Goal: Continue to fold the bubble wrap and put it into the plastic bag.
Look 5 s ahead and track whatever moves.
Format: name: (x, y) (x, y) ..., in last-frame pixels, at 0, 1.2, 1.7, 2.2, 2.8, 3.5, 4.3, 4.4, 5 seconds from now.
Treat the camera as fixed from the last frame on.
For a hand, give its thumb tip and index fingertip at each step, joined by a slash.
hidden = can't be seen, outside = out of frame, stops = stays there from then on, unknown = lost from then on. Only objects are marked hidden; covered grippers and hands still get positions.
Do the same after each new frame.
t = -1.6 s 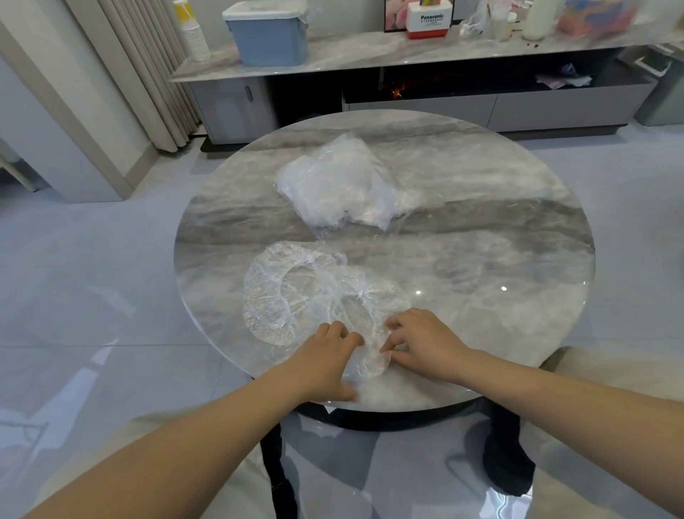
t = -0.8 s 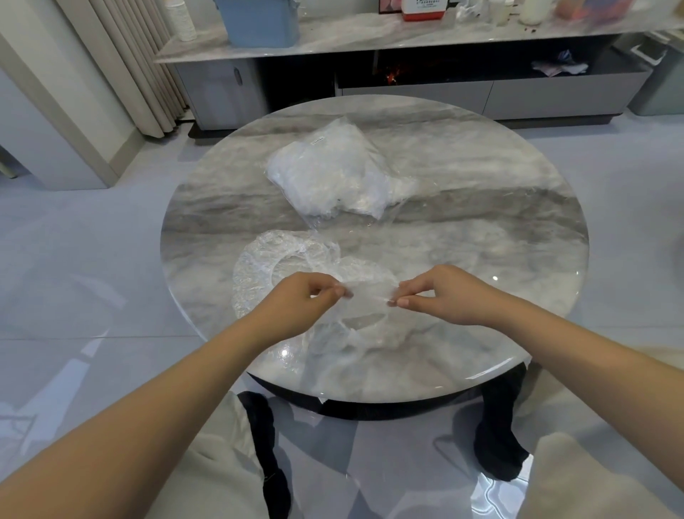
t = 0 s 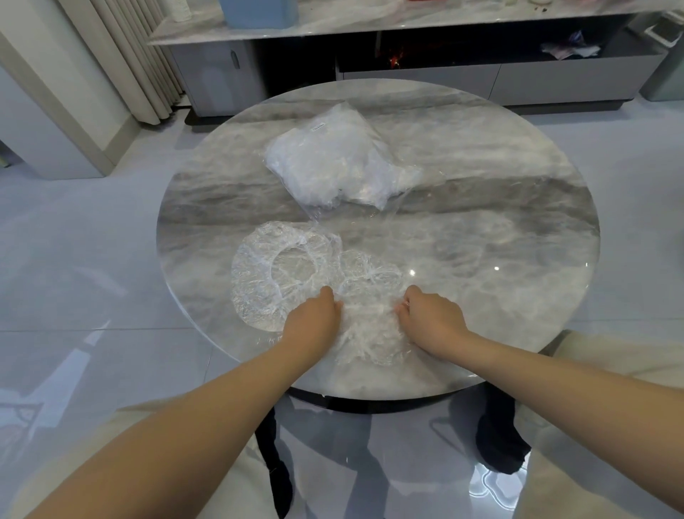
clear elastic plastic wrap: (370, 316) (388, 307) (386, 336) (357, 333) (363, 329) (356, 331) (341, 310) (341, 308) (347, 304)
left hand: (331, 297)/(326, 305) (385, 321)/(394, 302) (381, 340)/(390, 348) (331, 324)/(328, 344) (356, 350)/(357, 322) (354, 345)/(350, 303) (321, 295)/(320, 303) (328, 291)/(319, 297) (340, 298)/(322, 299)
right hand: (402, 299)/(410, 308) (418, 308)/(414, 292) (408, 362)/(372, 334) (370, 325)/(392, 336) (362, 325)/(379, 317) (364, 345)/(356, 300) (352, 300)/(365, 300) (351, 300)/(362, 288) (362, 293)/(358, 277)

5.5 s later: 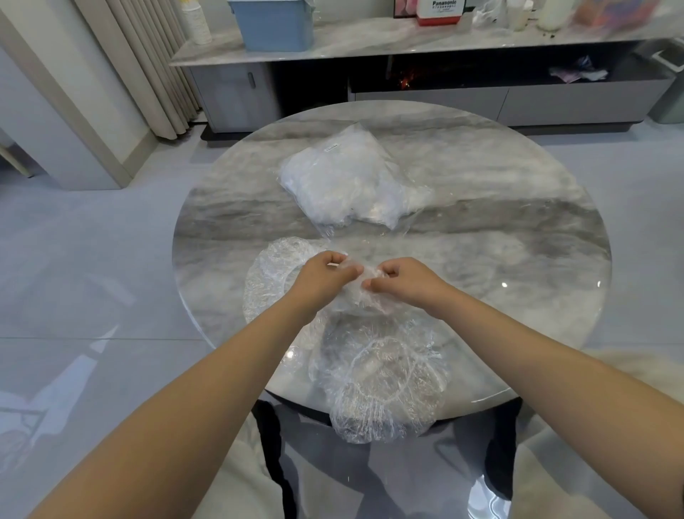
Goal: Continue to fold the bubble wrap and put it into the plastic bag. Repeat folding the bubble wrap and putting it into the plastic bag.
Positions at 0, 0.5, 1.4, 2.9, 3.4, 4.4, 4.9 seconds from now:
clear elastic plastic wrap: (361, 286) (369, 262) (382, 228) (368, 195) hidden hidden hidden
clear elastic plastic wrap: (383, 378) (383, 378) (383, 378) (383, 378) (378, 371) (391, 322) (388, 321)
left hand: (363, 266)/(350, 263) (352, 242)/(350, 246) (353, 229)/(347, 212) (349, 244)/(340, 212) (388, 302)/(383, 281) (385, 352)/(394, 310) (382, 333)/(383, 338)
right hand: (361, 282)/(386, 284) (360, 257)/(367, 263) (386, 212)/(380, 212) (356, 208)/(380, 183) (398, 252)/(401, 227) (417, 364)/(398, 322) (416, 371)/(397, 325)

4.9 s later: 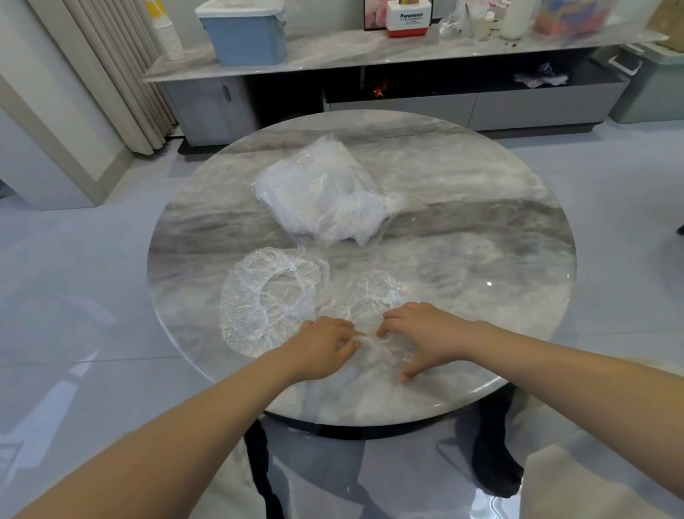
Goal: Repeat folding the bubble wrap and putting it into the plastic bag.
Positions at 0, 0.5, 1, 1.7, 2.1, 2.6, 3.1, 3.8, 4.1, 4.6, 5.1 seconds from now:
clear elastic plastic wrap: (371, 326) (367, 327) (376, 320) (369, 343) (363, 356) (348, 349) (362, 355) (361, 355) (358, 356) (358, 350) (353, 346)
left hand: (360, 338)/(362, 343) (340, 314)/(329, 328) (354, 314)/(348, 305) (378, 366)/(389, 340) (375, 368)/(373, 375) (330, 329)/(323, 340) (351, 374)/(355, 333) (365, 383)/(365, 334) (361, 372)/(367, 334) (341, 340)/(337, 361) (348, 330)/(334, 331)
right hand: (395, 374)/(376, 329) (394, 316)/(402, 329) (405, 314)/(418, 319) (402, 332)/(388, 320) (391, 381)/(363, 354) (356, 339)/(386, 349) (364, 337)/(386, 346) (370, 342)/(375, 326) (363, 372)/(363, 352) (369, 335)/(377, 342) (361, 331)/(370, 323)

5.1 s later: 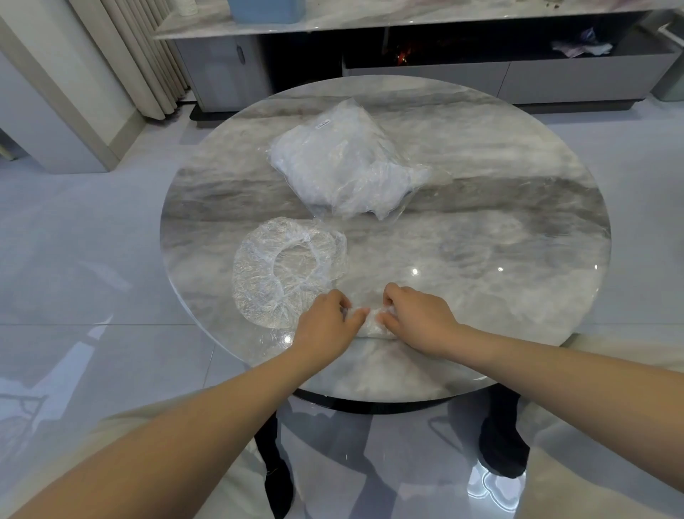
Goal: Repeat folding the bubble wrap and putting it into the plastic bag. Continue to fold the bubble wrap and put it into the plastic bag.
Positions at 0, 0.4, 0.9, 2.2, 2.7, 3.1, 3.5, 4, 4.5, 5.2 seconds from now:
clear plastic bag of wraps: (345, 162) (345, 162) (345, 162) (333, 152) (342, 159) stops
clear elastic plastic wrap: (370, 322) (377, 297) (382, 230) (369, 165) hidden hidden hidden hidden hidden hidden
clear elastic plastic wrap: (287, 272) (287, 272) (287, 272) (287, 272) (287, 272) (290, 272) (307, 283) (339, 298) (367, 310) (372, 310)
left hand: (364, 306)/(349, 306) (372, 292)/(362, 291) (368, 215)/(365, 212) (348, 219)/(342, 186) (341, 232)/(335, 197) (324, 312)/(316, 300) (335, 334)/(349, 314) (379, 328)/(391, 315) (353, 333)/(348, 332) (328, 298)/(324, 298)
right hand: (377, 307)/(386, 300) (368, 295)/(364, 281) (378, 222)/(377, 219) (349, 185)/(364, 156) (371, 207)/(370, 178) (383, 268)/(373, 239) (397, 307)/(384, 277) (381, 334)/(368, 306) (402, 306)/(402, 322) (430, 305)/(416, 288)

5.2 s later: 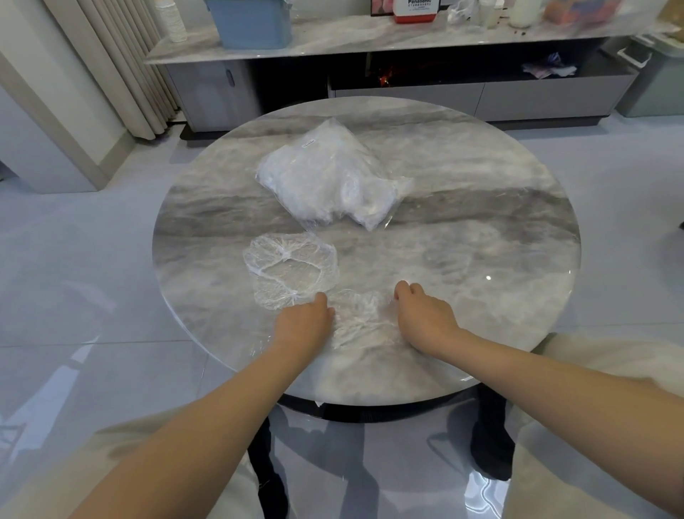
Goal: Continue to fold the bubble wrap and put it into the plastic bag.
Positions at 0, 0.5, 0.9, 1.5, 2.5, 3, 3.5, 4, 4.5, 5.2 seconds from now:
clear elastic plastic wrap: (361, 319) (363, 313) (371, 310) (374, 333) (364, 326) (365, 330) (361, 331) (367, 268) (373, 205) (367, 190)
left hand: (318, 307)/(315, 308) (350, 330)/(351, 310) (367, 362)/(379, 327) (357, 315)/(345, 339) (362, 342)/(371, 309) (348, 319)/(347, 324) (347, 318)/(338, 321) (358, 251)/(351, 253) (343, 191)/(344, 195) (345, 215)/(344, 185)
right hand: (415, 311)/(401, 296) (408, 322)/(404, 315) (392, 347)/(399, 345) (380, 354)/(398, 344) (372, 338)/(369, 322) (374, 325)/(379, 325) (374, 324)/(379, 317) (359, 266)/(354, 256) (378, 196)/(378, 190) (373, 196)/(377, 177)

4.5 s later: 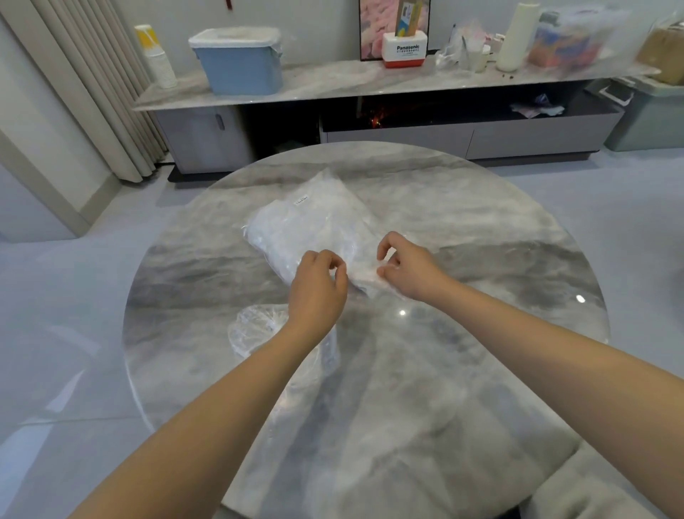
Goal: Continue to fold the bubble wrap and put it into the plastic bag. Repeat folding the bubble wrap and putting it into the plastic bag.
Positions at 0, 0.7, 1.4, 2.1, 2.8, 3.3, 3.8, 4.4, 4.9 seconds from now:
clear plastic bag of wraps: (318, 230) (313, 228) (299, 232) (292, 235) (283, 234) (279, 238) (271, 240) (260, 250) (267, 268)
clear elastic plastic wrap: (374, 276) (366, 251) hidden hidden hidden hidden hidden hidden hidden
left hand: (340, 262)/(342, 265) (343, 284)/(341, 250) (349, 284)/(348, 251) (338, 280)/(330, 245) (342, 283)/(337, 247) (340, 284)/(330, 249) (343, 285)/(342, 257) (331, 280)/(328, 255) (324, 320)/(322, 292)
right hand: (380, 266)/(380, 260) (373, 259)/(376, 236) (345, 257)/(351, 254) (339, 266)/(349, 242) (326, 266)/(321, 228) (343, 261)/(340, 238) (335, 274)/(326, 246) (355, 272)/(336, 257) (368, 306)/(348, 304)

